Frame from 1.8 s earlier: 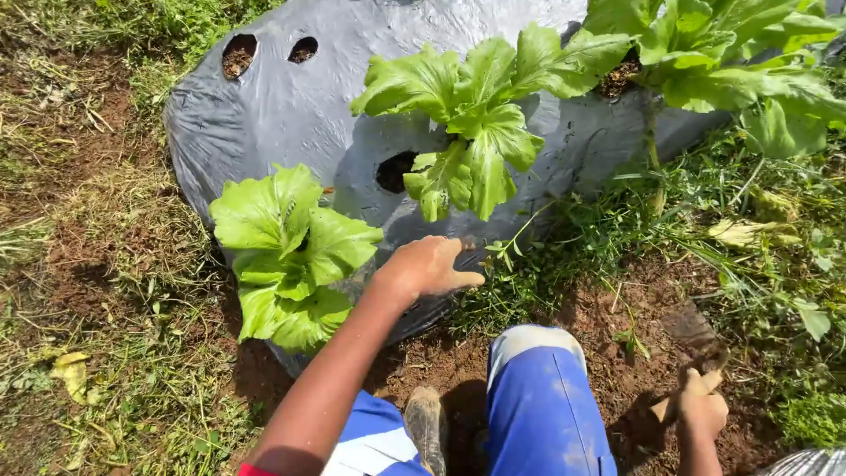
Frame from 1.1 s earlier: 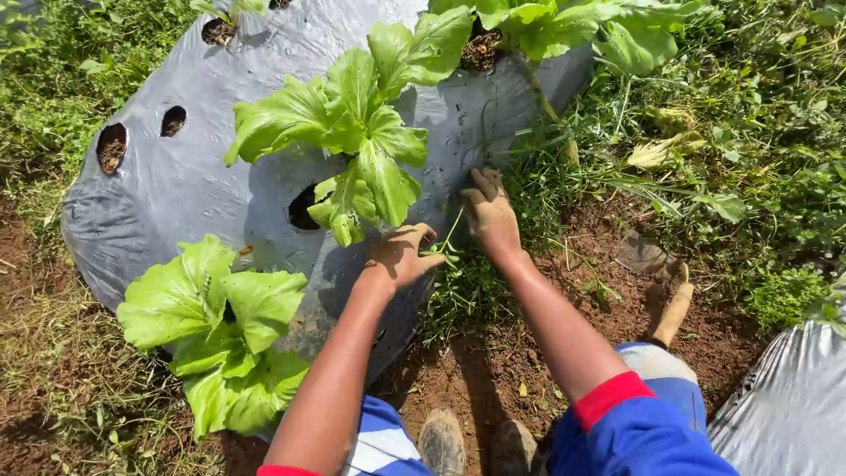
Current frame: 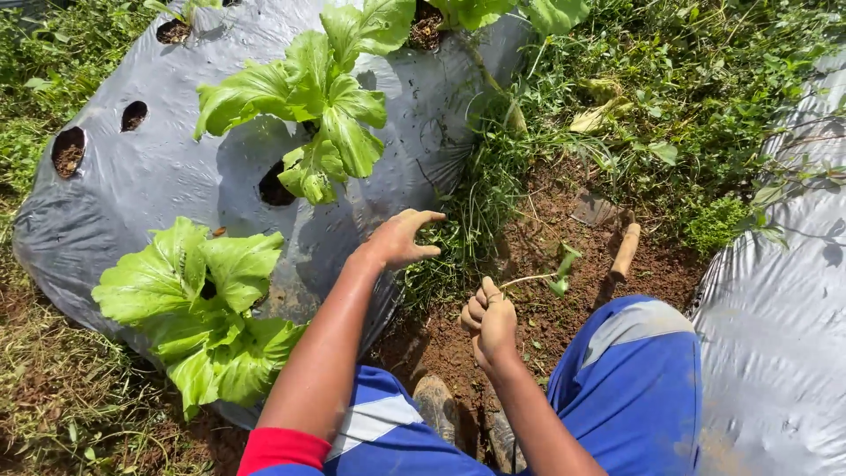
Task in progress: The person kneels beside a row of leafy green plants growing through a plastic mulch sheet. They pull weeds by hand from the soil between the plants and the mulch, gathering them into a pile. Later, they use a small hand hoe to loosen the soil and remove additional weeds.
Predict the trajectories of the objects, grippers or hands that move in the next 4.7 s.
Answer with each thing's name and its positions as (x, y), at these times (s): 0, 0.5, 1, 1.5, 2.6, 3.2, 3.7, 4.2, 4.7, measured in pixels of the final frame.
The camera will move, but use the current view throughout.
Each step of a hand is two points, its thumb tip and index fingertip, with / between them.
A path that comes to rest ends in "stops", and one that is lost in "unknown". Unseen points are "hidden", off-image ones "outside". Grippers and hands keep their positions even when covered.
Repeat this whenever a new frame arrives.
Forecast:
bunch of green weeds: (531, 278) (395, 181) (403, 195) (423, 191) (442, 142) (460, 167) (404, 184) (384, 213) (376, 221)
left hand: (442, 250)/(444, 217) (406, 199)/(411, 210) (403, 205)/(399, 206) (425, 202)/(425, 212) (456, 145)/(449, 158) (469, 183)/(465, 175) (407, 139)/(398, 144) (385, 167)/(352, 169) (384, 173)/(340, 174)
right hand: (487, 279)/(487, 307) (449, 204)/(461, 202) (491, 218)/(499, 216) (474, 242)/(478, 248) (448, 200)/(459, 169) (475, 183)/(472, 161) (478, 218)/(471, 198) (451, 253)/(450, 240) (476, 237)/(462, 254)

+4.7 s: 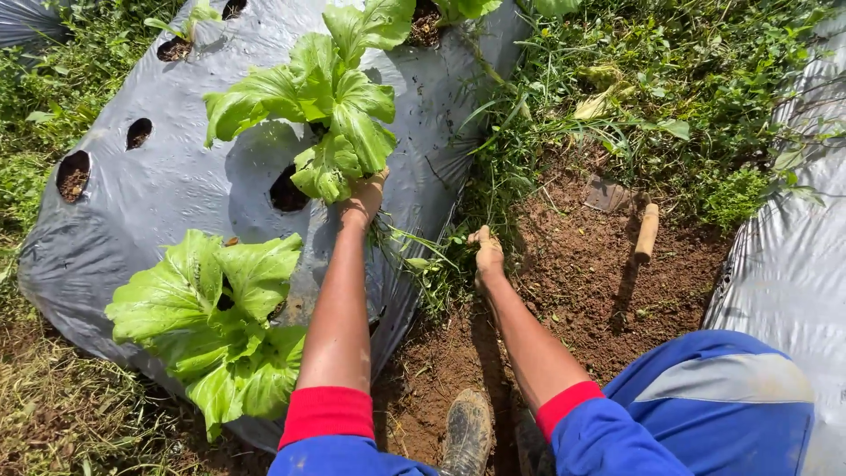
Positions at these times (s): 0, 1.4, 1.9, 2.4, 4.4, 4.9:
left hand: (389, 172)/(344, 178) (411, 159)/(388, 159) (409, 158)/(396, 174) (404, 176)/(377, 172) (401, 160)/(388, 181) (408, 163)/(396, 188)
right hand: (488, 227)/(476, 246) (465, 253)/(474, 235) (469, 255)/(475, 258) (533, 250)/(526, 251) (469, 266)/(479, 270) (490, 203)/(492, 193)

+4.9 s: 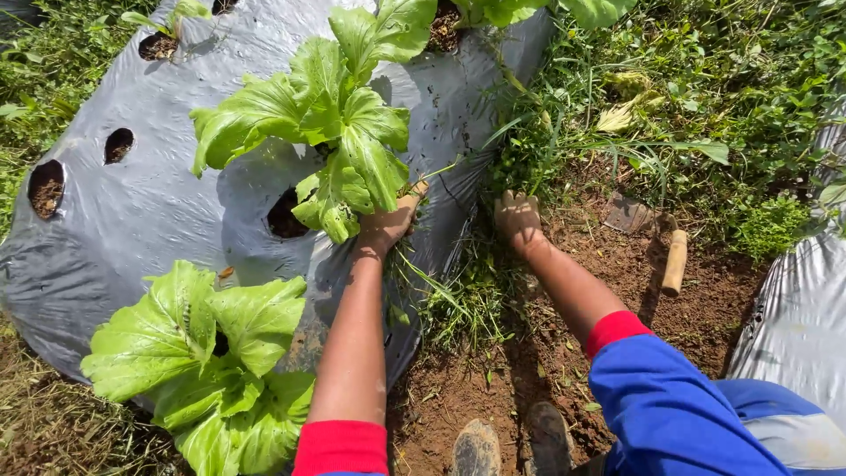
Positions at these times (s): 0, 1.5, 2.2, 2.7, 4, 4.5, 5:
bunch of green weeds: (404, 245) (403, 247) (417, 240) (510, 224) (533, 256) (510, 233) (424, 229)
left hand: (421, 189)/(406, 214) (413, 196)/(382, 206) (447, 214)/(428, 211) (567, 208)/(544, 193) (564, 255)/(563, 228) (532, 227)/(524, 208) (441, 208)/(436, 211)
right hand: (501, 218)/(504, 207) (477, 251)/(488, 258) (521, 291)/(541, 294) (506, 230)/(513, 227) (549, 244)/(548, 256) (559, 222)/(548, 221) (505, 244)/(526, 255)

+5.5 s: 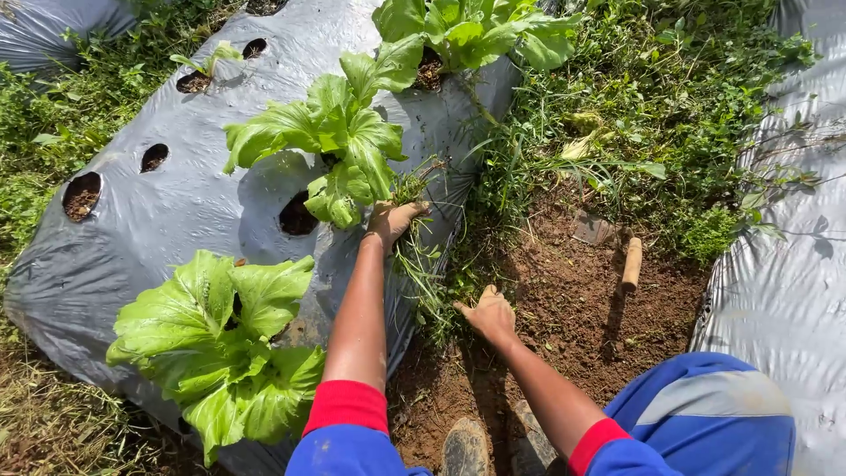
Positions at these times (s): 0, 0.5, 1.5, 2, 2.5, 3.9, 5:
bunch of green weeds: (412, 225) (412, 220) (411, 221) (417, 219) (439, 209) (420, 211) (433, 217)
left hand: (416, 207)/(420, 210) (419, 213)/(404, 216) (429, 207)/(405, 197) (435, 207)/(408, 195) (464, 194)/(457, 193) (434, 197)/(413, 188) (463, 207)/(450, 194)
right hand: (454, 303)/(491, 292) (443, 316)/(466, 312) (451, 313)/(458, 317) (464, 313)/(468, 332) (494, 205)/(505, 215) (451, 321)/(453, 316) (523, 308)/(512, 316)

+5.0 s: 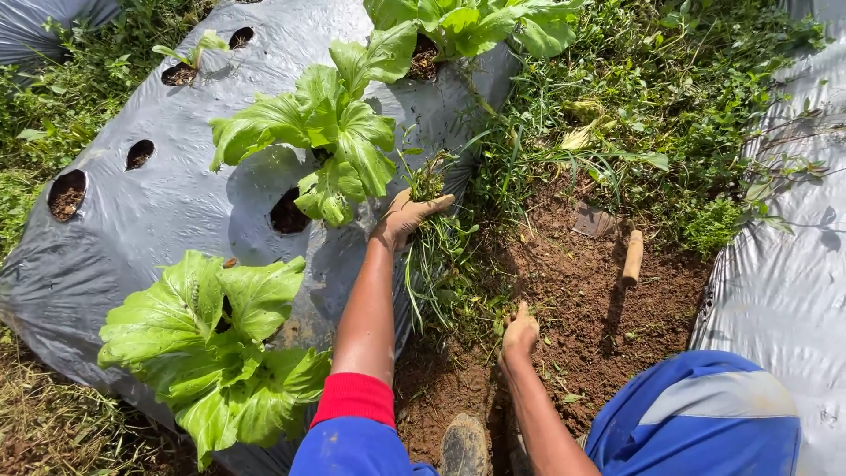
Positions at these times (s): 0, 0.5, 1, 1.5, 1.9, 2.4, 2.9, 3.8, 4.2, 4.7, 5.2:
bunch of green weeds: (428, 214) (470, 202) (437, 202) (413, 215) (419, 213) (433, 216) (416, 209) (407, 220) stops
left hand: (458, 204)/(446, 190) (502, 198)/(484, 177) (455, 183)/(435, 176) (433, 190)/(397, 185) (434, 193)/(402, 183) (472, 209)/(446, 193) (430, 191)/(395, 185) (412, 184)/(387, 185) (411, 191)/(386, 183) (417, 191)/(398, 186) (410, 186)/(386, 177)
right hand: (522, 304)/(511, 312) (492, 233)/(481, 222) (457, 277)/(489, 247) (466, 307)/(482, 299) (482, 306)/(486, 318) (490, 243)/(486, 262) (478, 249)/(489, 244) (450, 243)/(454, 227) (451, 250)/(452, 231) (453, 226)/(462, 223) (472, 233)/(469, 238)

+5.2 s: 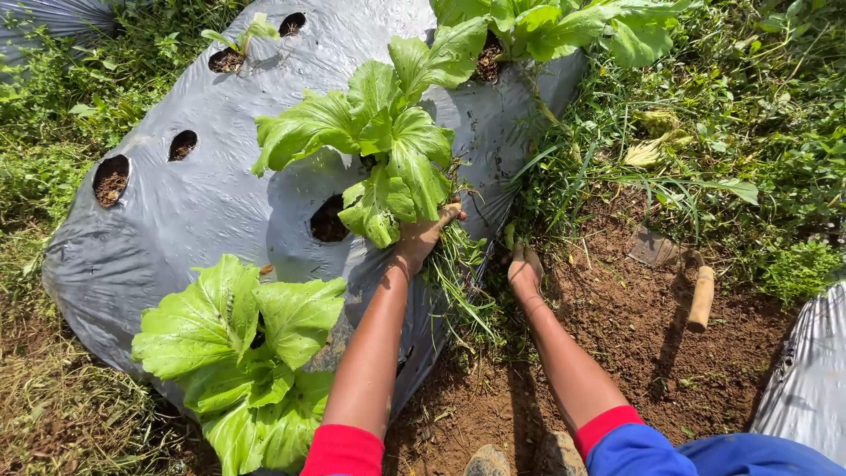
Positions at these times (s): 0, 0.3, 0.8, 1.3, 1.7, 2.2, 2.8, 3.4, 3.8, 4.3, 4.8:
small hand hoe with wooden handle: (695, 276) (695, 276) (695, 276) (695, 276) (695, 276) (695, 276) (695, 276) (695, 276) (692, 277) (677, 295) (671, 291)
bunch of green weeds: (452, 241) (453, 242) (453, 244) (460, 245) (494, 236) (508, 234) (482, 233) (486, 224) (523, 273) (515, 323) (517, 379)
left hand: (459, 208)/(432, 192) (454, 208)/(437, 195) (459, 218)/(436, 202) (454, 241)/(446, 223) (514, 244)/(494, 216) (553, 254)/(528, 219) (491, 227)/(479, 224) (498, 230)/(479, 225) (512, 271)/(516, 266) (547, 334)/(548, 332) (533, 386)/(544, 377)
right hand: (515, 253)/(510, 256) (521, 252)/(521, 261) (544, 272)/(543, 286) (555, 280)/(557, 297) (530, 219)/(537, 224) (530, 224)/(536, 223) (581, 219)/(575, 217) (636, 191)/(659, 187) (681, 276)/(710, 255) (656, 295)/(694, 299) (680, 287)/(662, 298)

